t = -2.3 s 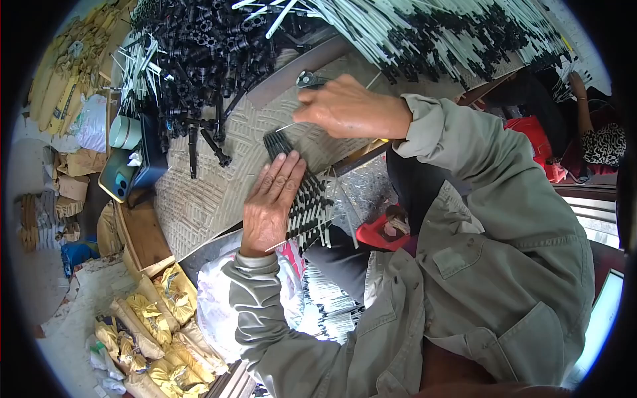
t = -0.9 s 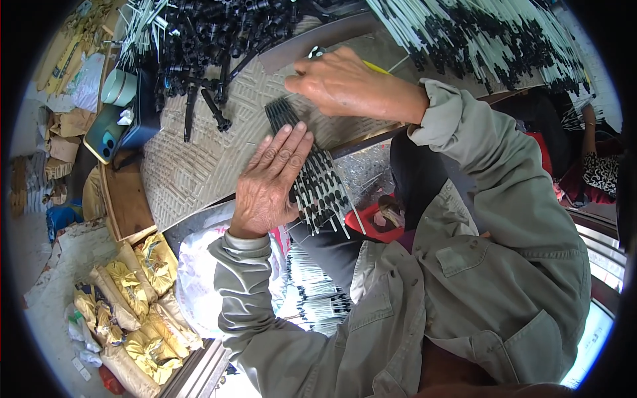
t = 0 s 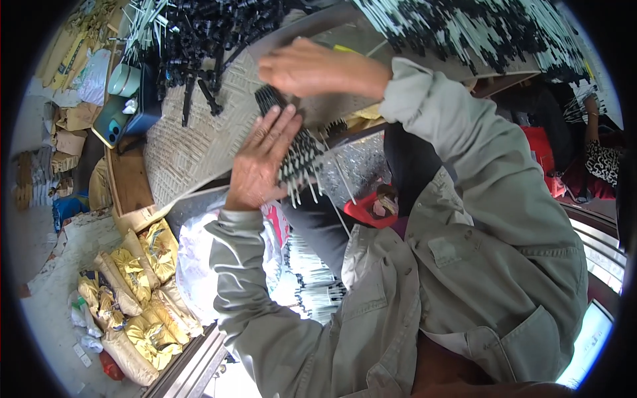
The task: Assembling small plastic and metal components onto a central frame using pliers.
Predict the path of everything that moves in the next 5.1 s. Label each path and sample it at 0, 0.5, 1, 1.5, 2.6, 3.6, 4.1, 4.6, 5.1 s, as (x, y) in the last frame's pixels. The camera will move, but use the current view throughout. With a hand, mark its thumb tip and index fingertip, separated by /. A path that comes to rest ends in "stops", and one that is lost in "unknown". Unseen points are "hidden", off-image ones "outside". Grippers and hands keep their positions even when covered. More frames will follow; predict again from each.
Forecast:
bundle of white ribs with black tips: (297, 151) (271, 109) (279, 132) (293, 137) (283, 147) (409, 164) (418, 178) (403, 172) (406, 177)
thin metal wire: hidden hidden (300, 105) hidden hidden hidden hidden (405, 138) (413, 146)
left hand: (310, 173)/(300, 117) (308, 157)/(293, 120) (307, 153)/(295, 120) (320, 152)/(294, 121) (293, 160)/(297, 119) (415, 185)/(412, 165) (275, 139)/(272, 129) (156, 94)/(153, 94) (320, 174)/(319, 151)
right hand: (281, 79)/(278, 72) (318, 180)/(307, 176) (310, 173)/(294, 161) (328, 155)/(315, 148) (329, 183)/(298, 170) (411, 191)/(389, 176) (401, 168)/(389, 166) (389, 176)/(382, 166) (396, 185)/(381, 180)

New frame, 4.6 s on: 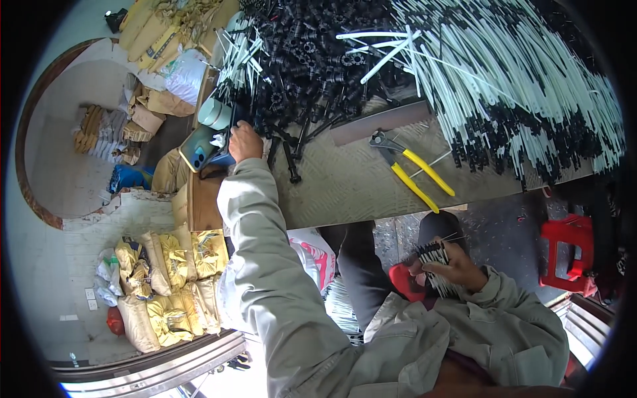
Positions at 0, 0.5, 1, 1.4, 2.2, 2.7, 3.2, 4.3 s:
bundle of white ribs with black tips: (438, 269) (437, 276) (444, 290) (435, 290) (441, 285) (443, 288) (443, 293) (440, 297)
black plastic hub: hidden (377, 258) (405, 280) (400, 276) (410, 274) (415, 276) (415, 285) (413, 292)
thin metal wire: (450, 239) (452, 250) (455, 264) (444, 266) (446, 264) (443, 270) (445, 274) (439, 282)
left hand: (246, 131)/(244, 130) (368, 261)/(374, 238) (394, 288)/(396, 255) (389, 286)/(395, 256) (420, 288)/(403, 263) (419, 293)/(407, 270) (419, 297)/(408, 273) (413, 305)/(406, 282)
right hand: (426, 269)/(423, 259) (427, 281)/(417, 273) (434, 303)/(423, 287) (427, 302)/(415, 282) (432, 298)/(425, 271) (432, 303)/(427, 277) (433, 309)/(428, 281) (431, 310)/(436, 281)

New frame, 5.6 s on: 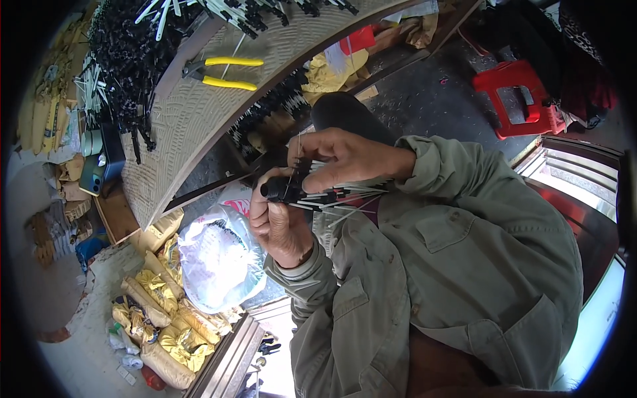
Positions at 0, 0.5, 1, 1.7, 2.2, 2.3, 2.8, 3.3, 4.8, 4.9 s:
bundle of white ribs with black tips: (328, 195) (331, 193) (333, 192) (336, 193) (350, 180) (348, 160) (313, 182) (307, 194) (297, 197) (295, 191)
black plastic hub: (278, 189) (277, 194) (283, 193) (290, 195) (296, 185) (295, 168) (259, 194) (259, 199) (267, 217) (267, 216)
thin metal wire: (297, 164) (289, 168) (293, 174) (305, 168) (312, 173) (315, 164) (273, 186) (264, 191) (276, 209) (272, 211)
left hand: (272, 204)/(271, 175) (271, 209)/(267, 185) (274, 203)/(281, 178) (283, 206)/(285, 182) (281, 192)/(287, 147) (298, 192)/(280, 143) (264, 202)/(250, 183) (262, 210)/(251, 186) (280, 219)/(265, 195) (278, 222)/(264, 196)
right hand: (309, 196)/(295, 177) (309, 191)/(313, 179) (307, 188)/(312, 182) (320, 199)/(309, 186) (326, 212)/(332, 195) (322, 190)/(337, 164) (293, 202)/(299, 183) (286, 196)/(285, 180) (313, 210)/(297, 198) (312, 209)/(305, 201)

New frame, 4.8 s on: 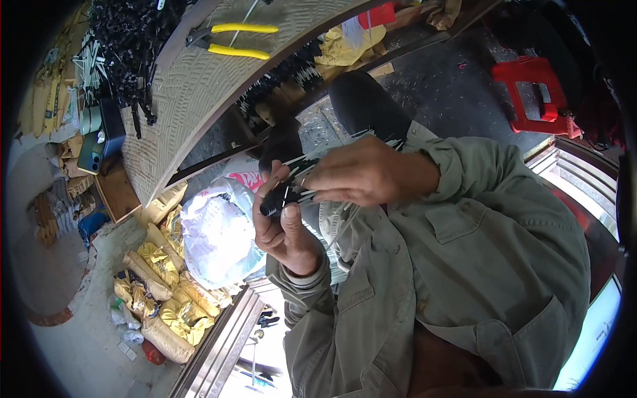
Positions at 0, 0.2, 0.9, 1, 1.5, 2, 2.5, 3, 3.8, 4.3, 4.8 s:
bundle of white ribs with black tips: (311, 179) (308, 172) (310, 172) (303, 180) (307, 226) (280, 267) (262, 281) (252, 271) (275, 261) (286, 250) (262, 240)
black plastic hub: (277, 200) (277, 198) (274, 205) (273, 217) (254, 264) (243, 297) (234, 297) (231, 293) (251, 271) (257, 260) (256, 243)
thin metal wire: (287, 191) (282, 194) (277, 198) (274, 212) (258, 263) (248, 292) (241, 293) (237, 286) (267, 256) (268, 233) (260, 223)
left hand: (291, 203)/(275, 174) (289, 207)/(274, 175) (291, 208)/(275, 181) (284, 218)/(271, 191) (272, 265)/(251, 238) (257, 298)/(245, 279) (248, 302)/(239, 280) (244, 288)/(235, 277) (284, 270)/(250, 254) (266, 239)/(248, 242) (266, 226)/(248, 229)
right hand: (326, 193)/(311, 180) (325, 192)/(319, 183) (325, 187)/(315, 183) (326, 199)/(319, 191) (283, 236)/(269, 220) (265, 274)/(256, 260) (259, 281)/(253, 271) (263, 274)/(256, 265) (286, 250)/(276, 245) (290, 230)/(280, 225) (231, 55)/(229, 34)

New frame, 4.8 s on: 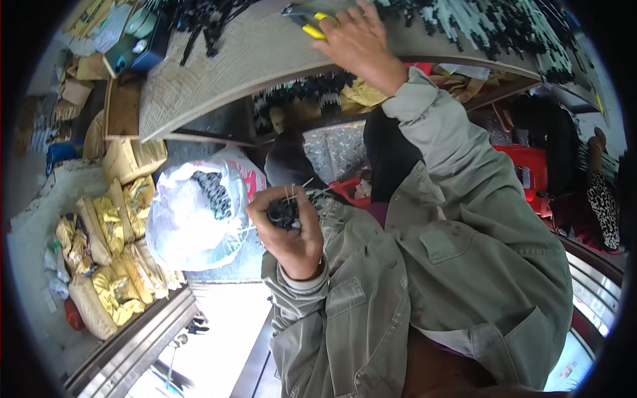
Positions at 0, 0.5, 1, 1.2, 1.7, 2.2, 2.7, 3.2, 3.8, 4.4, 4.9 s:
bundle of white ribs with black tips: (291, 211) (276, 223) (276, 222) (273, 220) (307, 232) (302, 231) (307, 234) (308, 228) (312, 226) (326, 217) (311, 214)
black plastic hub: (282, 213) (264, 226) (268, 220) (265, 219) (297, 238) (295, 245) (297, 245) (296, 243) (275, 245) (343, 227) (325, 218)
yellow-handled pliers: (317, 25) (312, 174) (307, 157) (308, 156) (369, 196) (359, 208) (365, 208) (358, 201) (307, 171) (321, 166) (320, 164)
thin metal wire: (296, 193) (276, 215) hidden hidden hidden hidden hidden hidden hidden hidden hidden
left hand: (298, 199)/(282, 194) (283, 211)/(264, 209) (288, 206)/(267, 205) (285, 206)/(265, 207) (315, 228)/(304, 204) (343, 258)/(312, 214) (344, 259)/(315, 217) (346, 255)/(308, 217) (302, 285)/(241, 194) (363, 295)/(250, 211) (358, 210)/(258, 190)
right hand: (323, 40)/(331, 23) (342, 179)/(332, 172) (302, 119)/(298, 116) (304, 123)/(297, 122) (404, 208)/(393, 170) (394, 218)/(360, 181) (398, 213)/(369, 181) (385, 199)/(367, 187) (312, 214)/(307, 196) (329, 213)/(319, 200) (322, 207)/(319, 198)

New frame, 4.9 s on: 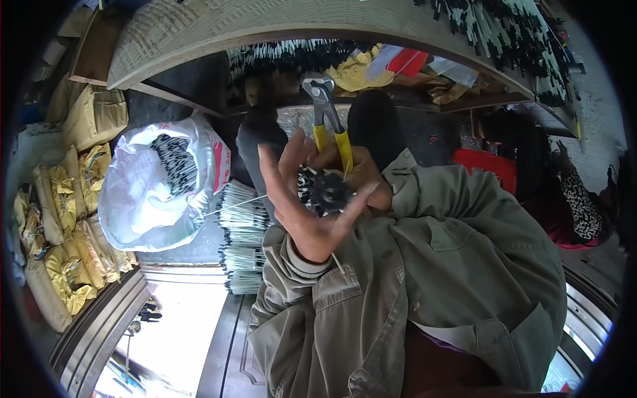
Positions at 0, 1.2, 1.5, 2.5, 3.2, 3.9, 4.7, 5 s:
bundle of white ribs with black tips: (314, 187) (284, 206) (276, 212) (266, 208) (306, 198) (312, 200) (293, 202) (294, 194)
black plastic hub: (329, 193) (276, 213) (259, 219) (247, 214) (275, 236) (280, 235) (275, 217) (273, 206)
yellow-handled pliers: (330, 129) (310, 184) (306, 128) (330, 147) (366, 191) (376, 190) (344, 158) (344, 145)
left hand: (371, 187)/(259, 147) (308, 199)/(269, 178) (306, 190)/(281, 184) (290, 181)/(271, 177) (337, 257)/(296, 191) (344, 253)/(313, 197) (342, 216)/(293, 178) (339, 204)/(292, 167)
right hand: (322, 180)/(317, 170) (309, 211)/(310, 179) (320, 160)/(305, 141) (342, 133)/(332, 120) (402, 203)/(372, 164) (419, 197)/(373, 170) (383, 137)/(387, 123) (383, 124)/(389, 108)

